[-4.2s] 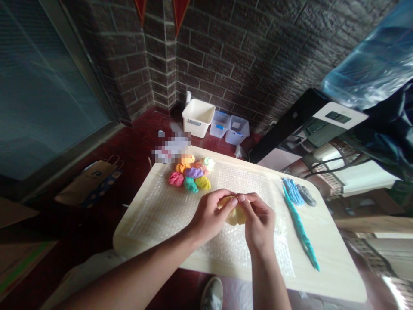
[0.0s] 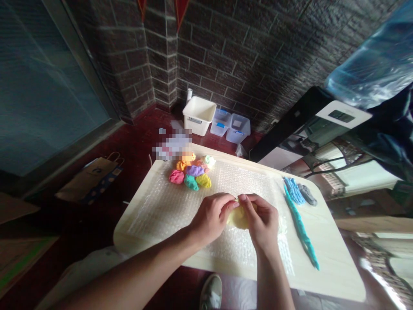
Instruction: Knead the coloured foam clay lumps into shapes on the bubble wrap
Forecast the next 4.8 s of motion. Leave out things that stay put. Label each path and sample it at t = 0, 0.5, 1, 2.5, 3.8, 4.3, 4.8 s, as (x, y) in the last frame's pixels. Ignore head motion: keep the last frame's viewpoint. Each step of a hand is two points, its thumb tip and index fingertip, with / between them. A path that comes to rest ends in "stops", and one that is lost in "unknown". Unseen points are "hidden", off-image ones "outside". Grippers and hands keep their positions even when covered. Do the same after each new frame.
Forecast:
pale yellow foam clay piece: (238, 214) (235, 208) (232, 207) (235, 202) (234, 199) (228, 188) (235, 190)
left hand: (236, 202)/(234, 212) (234, 195)/(235, 201) (234, 194)/(234, 198) (235, 190)/(230, 200) (241, 196)/(240, 197) (233, 188)/(232, 192) (230, 193)/(238, 201)
right hand: (240, 198)/(238, 203) (240, 196)/(236, 198) (237, 195)/(236, 199) (245, 193)/(238, 191) (244, 192)/(237, 201) (233, 198)/(235, 187) (235, 197)/(238, 186)

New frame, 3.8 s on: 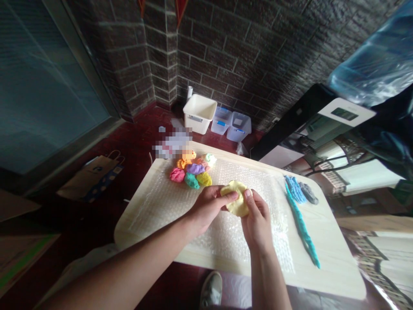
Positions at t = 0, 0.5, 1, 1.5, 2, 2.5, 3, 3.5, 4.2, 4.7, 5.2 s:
pale yellow foam clay piece: (236, 197) (229, 187) (236, 188) (237, 190) (235, 190) (231, 189) (235, 193) (232, 195) (228, 198) stops
left hand: (242, 194)/(241, 195) (234, 187)/(233, 190) (231, 192)/(240, 199) (234, 192)/(227, 181) (234, 191)/(230, 193) (230, 183)/(230, 183) (235, 187)/(233, 186) (231, 188)/(230, 189) (223, 182)/(222, 192) (227, 184)/(222, 192) unknown
right hand: (245, 190)/(239, 200) (234, 196)/(236, 185) (236, 195)/(239, 184) (242, 193)/(239, 187) (239, 193)/(238, 189) (238, 198)/(238, 195) (242, 195)/(241, 193) (243, 192)/(238, 192) (225, 202)/(225, 199) (228, 204)/(227, 201) (230, 200)/(222, 197)

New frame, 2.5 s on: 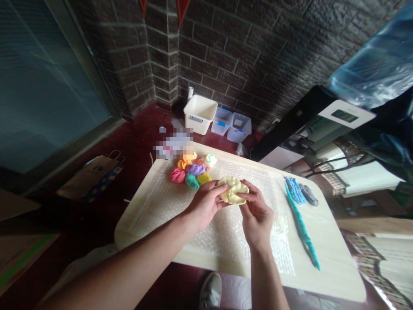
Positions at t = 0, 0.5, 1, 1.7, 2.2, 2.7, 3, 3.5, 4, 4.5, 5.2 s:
pale yellow foam clay piece: (232, 190) (236, 194) (233, 196) (229, 199) (228, 201) (227, 201) (227, 201) (240, 200) (240, 201) (235, 198) (235, 202)
left hand: (231, 184)/(231, 184) (236, 188)/(234, 187) (232, 189)/(231, 189) (224, 182)/(223, 193) (227, 185)/(223, 193) unknown
right hand: (239, 199)/(239, 196) (242, 196)/(242, 194) (244, 193)/(238, 193) (226, 203)/(226, 199) (229, 205)/(228, 202) (231, 201)/(223, 198) (234, 198)/(227, 197) (248, 196)/(237, 194) (248, 195)/(238, 194) (245, 198)/(237, 200) (243, 198)/(238, 201)

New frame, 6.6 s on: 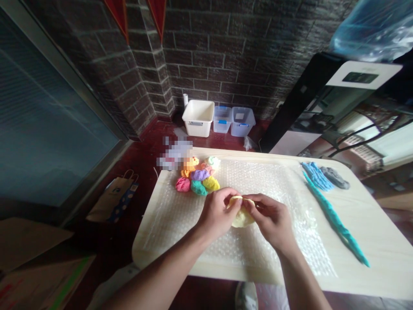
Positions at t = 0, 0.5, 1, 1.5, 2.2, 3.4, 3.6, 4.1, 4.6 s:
pale yellow foam clay piece: (241, 213) (241, 210) (244, 205) (242, 213) (244, 210) (245, 209) (244, 211) (245, 207) (241, 201)
left hand: (241, 200)/(242, 203) (243, 198)/(239, 197) (244, 198)/(241, 191) (242, 200)/(244, 202) (244, 199)/(244, 201) (242, 198)/(244, 195) (241, 198)/(243, 195) (239, 194)/(241, 191) (235, 192)/(236, 189)
right hand: (243, 204)/(241, 200) (246, 202)/(242, 199) (251, 196)/(249, 197) (246, 202)/(243, 199) (248, 201)/(244, 200) (248, 198)/(246, 196) (247, 199)/(243, 196) (249, 197)/(249, 190) (247, 197)/(246, 196)

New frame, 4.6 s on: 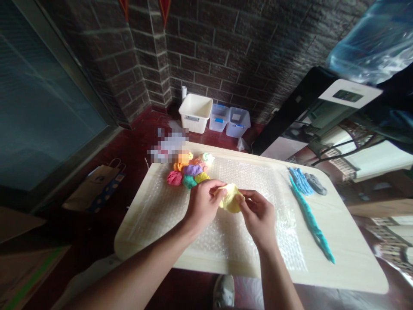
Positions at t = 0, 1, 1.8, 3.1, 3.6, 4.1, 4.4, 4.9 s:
pale yellow foam clay piece: (231, 198) (238, 201) (232, 203) (234, 205) (236, 199) (234, 200) (229, 205) (215, 207)
left hand: (226, 189)/(227, 187) (235, 194)/(231, 191) (232, 194)/(231, 189) (233, 195)/(235, 193) (241, 199)/(236, 189) (234, 199)/(233, 193) (228, 210)/(229, 199) (217, 213)/(218, 212)
right hand: (238, 195)/(237, 194) (244, 192)/(243, 189) (240, 194)/(238, 194) (240, 195)/(237, 192) (236, 201)/(233, 196) (234, 203)/(234, 196) (229, 209)/(228, 203) (236, 213)/(231, 201)

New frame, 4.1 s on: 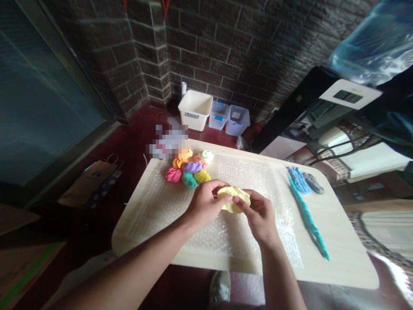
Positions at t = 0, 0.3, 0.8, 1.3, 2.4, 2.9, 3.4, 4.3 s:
pale yellow foam clay piece: (234, 198) (228, 203) (215, 204) (213, 196) (223, 192) (223, 192) (227, 204) (231, 207)
left hand: (234, 196)/(232, 190) (227, 207)/(229, 197) (217, 211)/(217, 209) (219, 175)/(231, 194) (228, 187)/(226, 189) (228, 186)/(223, 190) (234, 212)/(232, 206) (230, 213)/(223, 220)
right hand: (234, 201)/(234, 194) (228, 207)/(227, 200) (236, 211)/(232, 199) (243, 185)/(228, 180) (233, 194)/(223, 186) (227, 196)/(231, 179) (223, 215)/(225, 193) (230, 211)/(227, 205)

